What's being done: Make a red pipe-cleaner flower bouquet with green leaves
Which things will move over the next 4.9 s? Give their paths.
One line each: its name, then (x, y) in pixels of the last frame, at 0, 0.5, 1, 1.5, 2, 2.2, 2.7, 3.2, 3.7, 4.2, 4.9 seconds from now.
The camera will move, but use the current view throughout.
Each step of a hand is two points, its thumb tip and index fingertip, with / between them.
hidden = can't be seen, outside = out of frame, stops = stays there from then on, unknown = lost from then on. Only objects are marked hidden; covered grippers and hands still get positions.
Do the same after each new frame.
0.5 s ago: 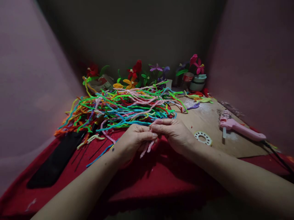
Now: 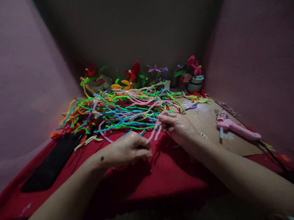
pink pipe-cleaner petal: (159, 121) (158, 125) (154, 129) (153, 132) (153, 132) (153, 131) (153, 131) (157, 130) (154, 127) (153, 129) (156, 126)
left hand: (151, 155)/(147, 162) (151, 138)/(158, 137) (148, 132)/(152, 128) (148, 135)/(147, 140) (148, 138)/(147, 140) (147, 139)/(147, 141) (149, 138)/(147, 142) (153, 136)/(156, 130) (153, 129)/(150, 135) (151, 134)/(152, 137) (152, 142)/(151, 141)
right hand: (157, 117)/(160, 120) (156, 121)/(156, 122) (153, 130)/(153, 130) (152, 135)/(151, 133) (152, 134)/(152, 133) (151, 133)/(152, 134) (153, 135)/(150, 135) (153, 130)/(152, 128) (154, 131)/(154, 128) (152, 129)/(153, 131) (156, 123)/(156, 126)

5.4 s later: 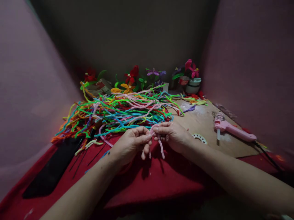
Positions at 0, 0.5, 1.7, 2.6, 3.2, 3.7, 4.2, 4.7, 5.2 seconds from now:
pink pipe-cleaner petal: (154, 131) (155, 129) (151, 127) (152, 130) (156, 131) (154, 133) (150, 129) (149, 136) (149, 134)
left hand: (153, 135)/(153, 139) (156, 134)/(155, 139) (151, 132)/(149, 132) (152, 132)/(154, 138) (150, 138)/(149, 145) (155, 140)/(155, 146) (151, 134)/(148, 134) (148, 131)/(149, 135) (147, 128)/(148, 132)
right hand: (153, 131)/(152, 131) (151, 135)/(151, 133) (156, 127)/(158, 129) (155, 124)/(152, 128) (156, 123)/(157, 130) (155, 123)/(155, 134) (149, 132)/(150, 143) (145, 137)/(148, 150) (148, 133)/(151, 142)

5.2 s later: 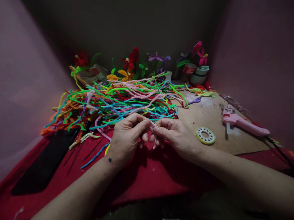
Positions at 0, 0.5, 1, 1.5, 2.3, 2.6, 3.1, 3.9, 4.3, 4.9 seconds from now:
pink pipe-cleaner petal: (153, 128) (152, 133) (153, 136) (153, 129) (162, 116) (160, 117) (159, 118) (153, 125) stops
left hand: (150, 121)/(151, 126) (155, 127)/(153, 130) (154, 126)/(153, 131) (153, 122)/(152, 128) (149, 119)/(149, 122) (161, 125)/(162, 135) (165, 136)/(159, 139) (156, 126)/(156, 128) stops
right hand: (152, 127)/(155, 137) (151, 134)/(153, 143) (148, 140)/(159, 147) (150, 132)/(158, 139) (159, 117)/(161, 123) (157, 120)/(159, 124) (157, 120)/(160, 127) (153, 130)/(156, 138) (156, 131)/(156, 140) (153, 132)/(156, 140)

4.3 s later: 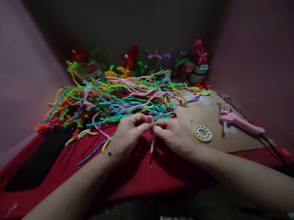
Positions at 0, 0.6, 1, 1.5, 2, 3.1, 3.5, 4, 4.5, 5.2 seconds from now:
pink pipe-cleaner petal: (150, 123) (150, 122) (152, 131) (156, 117) (159, 113) (156, 118) (156, 119) (155, 119) (155, 123) (153, 125)
left hand: (156, 123)/(153, 124) (154, 123)/(153, 126) (152, 122)/(155, 124) (143, 110)/(146, 117) (162, 130)/(156, 132) (156, 123)/(154, 123) (152, 123)/(155, 123) (153, 124)/(151, 132) (152, 130)/(149, 133) (152, 127)/(156, 141)
right hand: (154, 128)/(153, 137) (151, 129)/(153, 137) (150, 133)/(154, 139) (154, 119)/(156, 127) (157, 115)/(157, 121) (153, 121)/(156, 126) (154, 123)/(157, 128) (154, 122)/(153, 126) (153, 126)/(156, 127) (154, 126)/(154, 127)

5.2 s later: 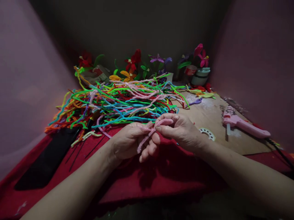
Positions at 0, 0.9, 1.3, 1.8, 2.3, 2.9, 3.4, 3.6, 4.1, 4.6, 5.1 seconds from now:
pink pipe-cleaner petal: (156, 127) (152, 113) (193, 106) stops
bent pink pipe cleaner: hidden hidden hidden hidden hidden (151, 96) (146, 89) (143, 78) (123, 65) (124, 71) (135, 89)
left hand: (155, 129)/(159, 143) (155, 120)/(153, 126) (193, 114)/(189, 121) unknown
right hand: (157, 128)/(157, 130) (163, 125)/(158, 120) (145, 184)/(154, 179) (144, 161)/(146, 167) (130, 161)/(133, 162) (139, 152)/(143, 154) (143, 142)/(147, 148) (145, 137)/(146, 145) (147, 127)/(139, 119) (143, 129)/(136, 119) (149, 126)/(140, 116)

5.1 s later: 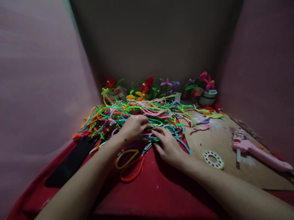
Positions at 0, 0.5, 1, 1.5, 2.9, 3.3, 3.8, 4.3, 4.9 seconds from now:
long pink pipe cleaner: hidden (156, 100) (153, 102) (151, 101) (180, 116) (175, 130) (173, 134) (169, 132) (167, 128)
left hand: (150, 124)/(150, 126) (150, 107)/(151, 109) (143, 110)/(145, 112) (144, 108)/(145, 109) (166, 133)/(162, 140) (160, 140)/(159, 147) (154, 144)/(153, 152) (148, 136)/(143, 143) (148, 140)/(145, 146)
right hand: (156, 142)/(149, 132) (157, 142)/(150, 137) (159, 129)/(152, 119) (160, 123)/(156, 122) unknown

